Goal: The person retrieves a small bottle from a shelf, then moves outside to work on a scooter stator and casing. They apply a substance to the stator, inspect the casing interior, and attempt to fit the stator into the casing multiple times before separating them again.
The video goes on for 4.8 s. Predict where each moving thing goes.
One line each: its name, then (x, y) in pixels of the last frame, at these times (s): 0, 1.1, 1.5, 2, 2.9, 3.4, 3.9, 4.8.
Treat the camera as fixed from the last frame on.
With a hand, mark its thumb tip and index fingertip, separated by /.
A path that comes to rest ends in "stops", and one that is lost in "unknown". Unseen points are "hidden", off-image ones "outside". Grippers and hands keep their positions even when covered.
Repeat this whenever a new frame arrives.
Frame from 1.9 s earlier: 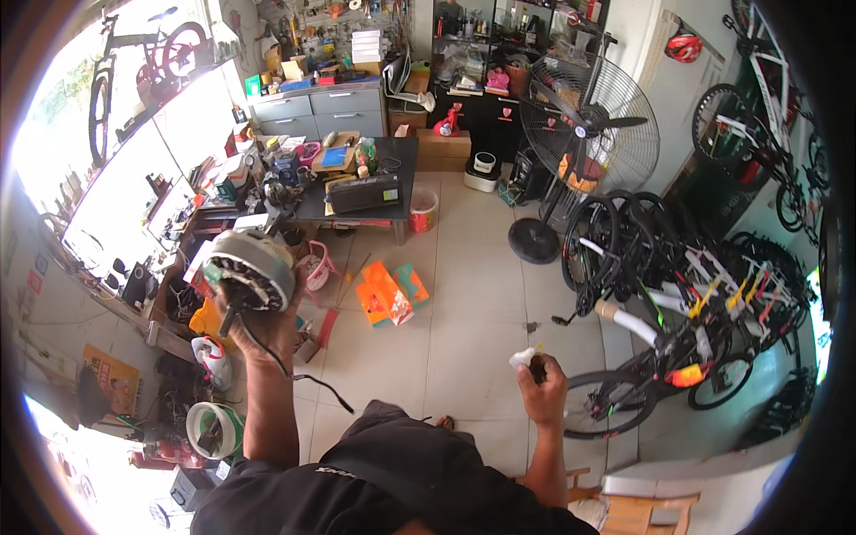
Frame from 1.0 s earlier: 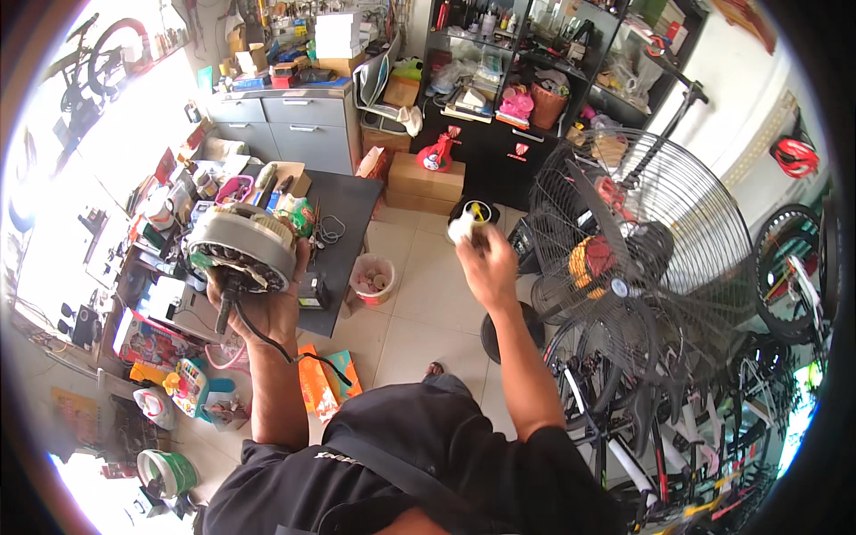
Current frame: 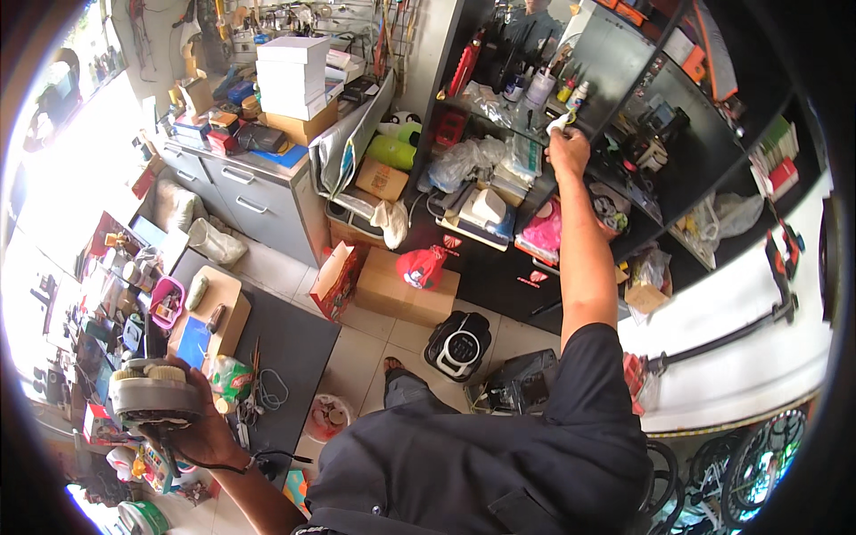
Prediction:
silver motor stator with green circuit board and cable: (156, 397) (200, 295) (210, 306) (198, 400) outside hidden hidden hidden
small white bottle with yellow tip: (560, 124) (571, 102) hidden hidden hidden hidden hidden hidden
left hand: (148, 429)/(134, 371) (181, 317)/(182, 265) (185, 345)/(188, 288) (192, 429)/(182, 376) outside unknown
right hand: (552, 125)/(555, 130) (563, 103)/(572, 111) (563, 97)/(578, 103) (328, 255)/(320, 248) outside unknown

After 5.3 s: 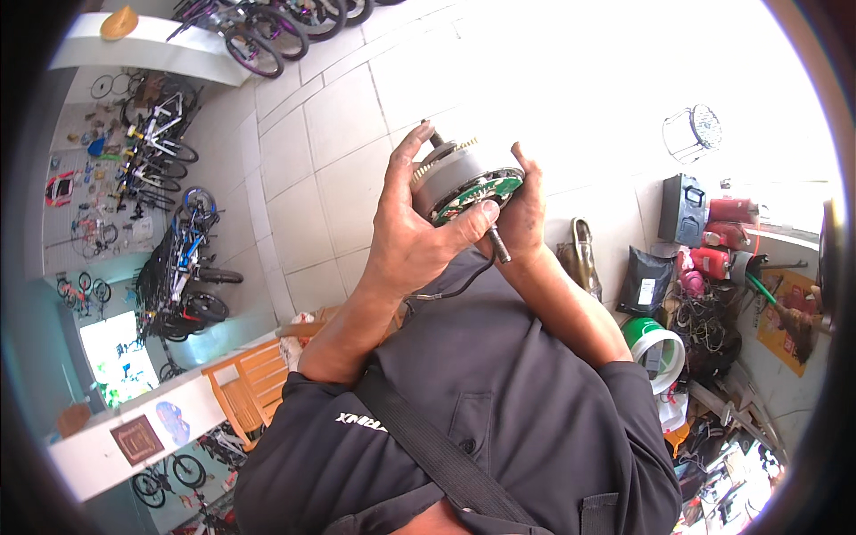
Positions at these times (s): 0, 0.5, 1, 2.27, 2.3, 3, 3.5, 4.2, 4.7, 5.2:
silver motor stator with green circuit board and cable: (465, 183) outside outside hidden hidden hidden hidden hidden hidden hidden
left hand: (493, 210)/(433, 132) outside outside unknown
right hand: (526, 148)/(452, 144) (644, 9)/outside outside unknown

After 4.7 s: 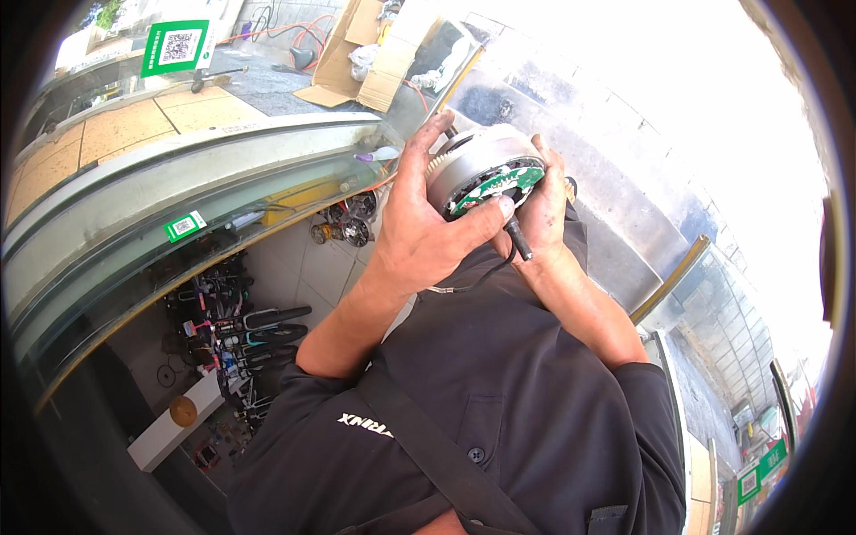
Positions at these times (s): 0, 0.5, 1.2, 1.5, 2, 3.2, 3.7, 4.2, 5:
silver motor stator with green circuit board and cable: (486, 171) (490, 170) (503, 176) (515, 181) (522, 166) (463, 64) outside outside outside
left hand: (501, 209)/(445, 119) (508, 204)/(450, 116) (521, 217)/(462, 126) (536, 228)/(477, 116) (542, 221)/(481, 97) (390, 16)/outside outside outside outside
right hand: (547, 136)/(490, 130) (551, 134)/(491, 127) (562, 139)/(500, 129) (574, 133)/(513, 124) (581, 123)/(522, 112) (525, 1)/outside (515, 50)/(536, 51) outside/(618, 9) outside

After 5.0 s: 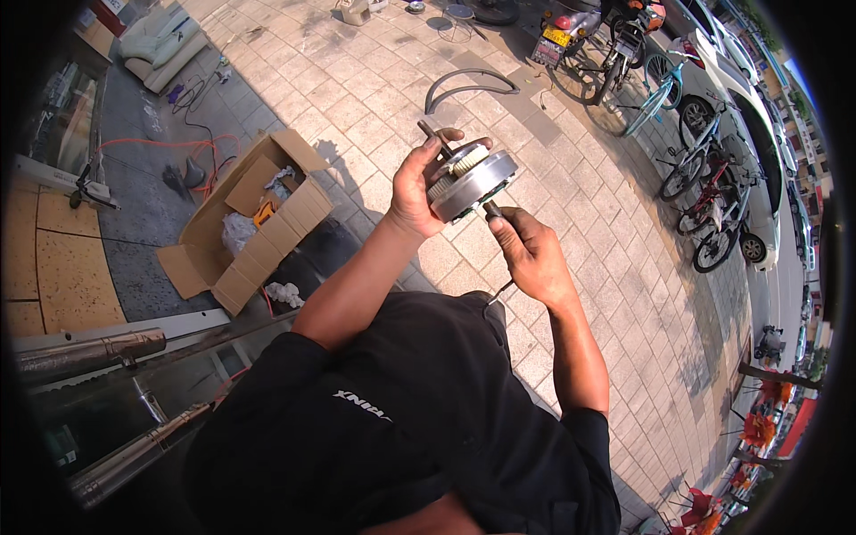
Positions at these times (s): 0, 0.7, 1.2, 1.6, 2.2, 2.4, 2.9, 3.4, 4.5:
silver motor stator with green circuit board and cable: (471, 183) (466, 47) outside outside outside outside outside outside outside
left hand: (431, 139)/(465, 133) (432, 26)/(451, 25) outside outside outside outside outside outside outside
right hand: (496, 220)/(497, 218) (481, 59)/(482, 68) outside/(477, 6) outside outside outside outside outside outside

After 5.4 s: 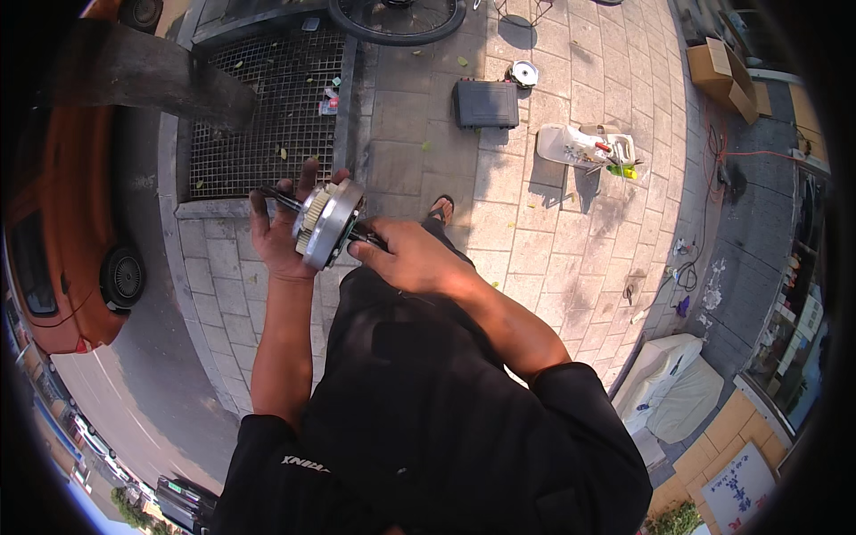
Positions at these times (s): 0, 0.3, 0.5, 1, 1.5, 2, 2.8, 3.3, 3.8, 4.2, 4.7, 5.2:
silver motor stator with green circuit board and cable: (328, 223) (409, 178) (437, 143) (480, 92) (505, 107) (526, 115) (535, 136) (535, 127) (530, 116) (530, 125) (528, 124) (525, 115)
round silver hub cover plate: (524, 74) (524, 74) (524, 74) (524, 74) (524, 74) (524, 74) (524, 75) (499, 52) (481, 56) stops
dark hub motor casing with ring gear: hidden hidden hidden (521, 73) (521, 73) (521, 73) (521, 73) (521, 73) (521, 73) (522, 69) (529, 48) (519, 20)
left hand: (252, 196)/(284, 187) (325, 126)/(381, 121) (367, 89)/(420, 86) (439, 59)/(480, 85) (436, 42)/(428, 69) (494, 62)/(486, 63) (511, 71)/(506, 72) (489, 47)/(488, 45) (482, 49)/(482, 42) (514, 79)/(508, 81) (523, 52)/(528, 51) outside/(532, 21)
right hand: (358, 248)/(365, 242) (431, 205)/(426, 208) (459, 167)/(449, 174) (490, 94)/(487, 119) (505, 111)/(492, 122) (529, 123)/(516, 127) (541, 145)/(529, 145) (540, 137)/(527, 136) (537, 126)/(524, 127) (536, 133)/(523, 134) (532, 132)/(519, 133) (531, 123)/(519, 127)

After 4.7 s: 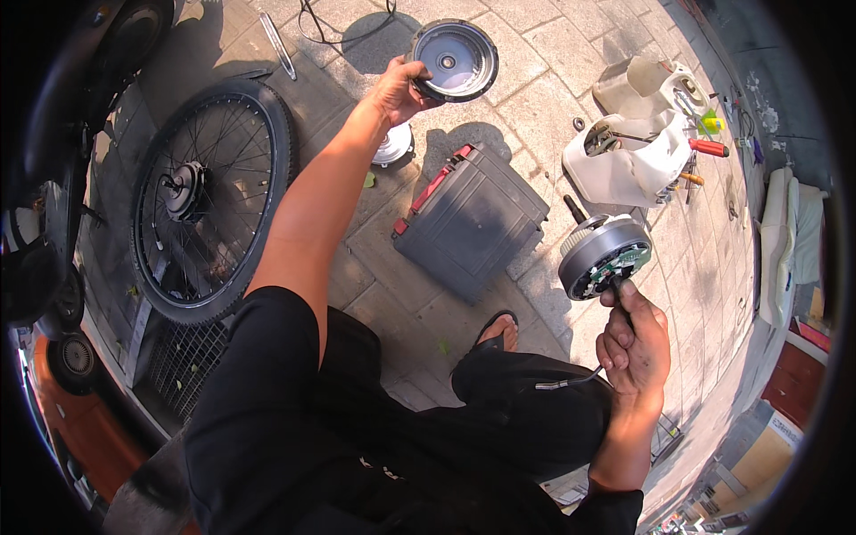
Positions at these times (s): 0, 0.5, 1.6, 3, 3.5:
silver motor stator with green circuit board and cable: (605, 257) (590, 245) (585, 249) (486, 229) (484, 235)
dark hub motor casing with ring gear: (452, 62) (348, 18) (345, 224) (353, 320) (366, 386)
left hand: (431, 67)/(434, 56) (268, 27)/outside (354, 245)/(333, 200) (291, 128)/(384, 120) (302, 151)/(394, 141)
right hand: (631, 280)/(605, 299) (618, 264)/(596, 286) (616, 264)/(594, 286) (494, 255)/(511, 247) (497, 264)/(522, 267)

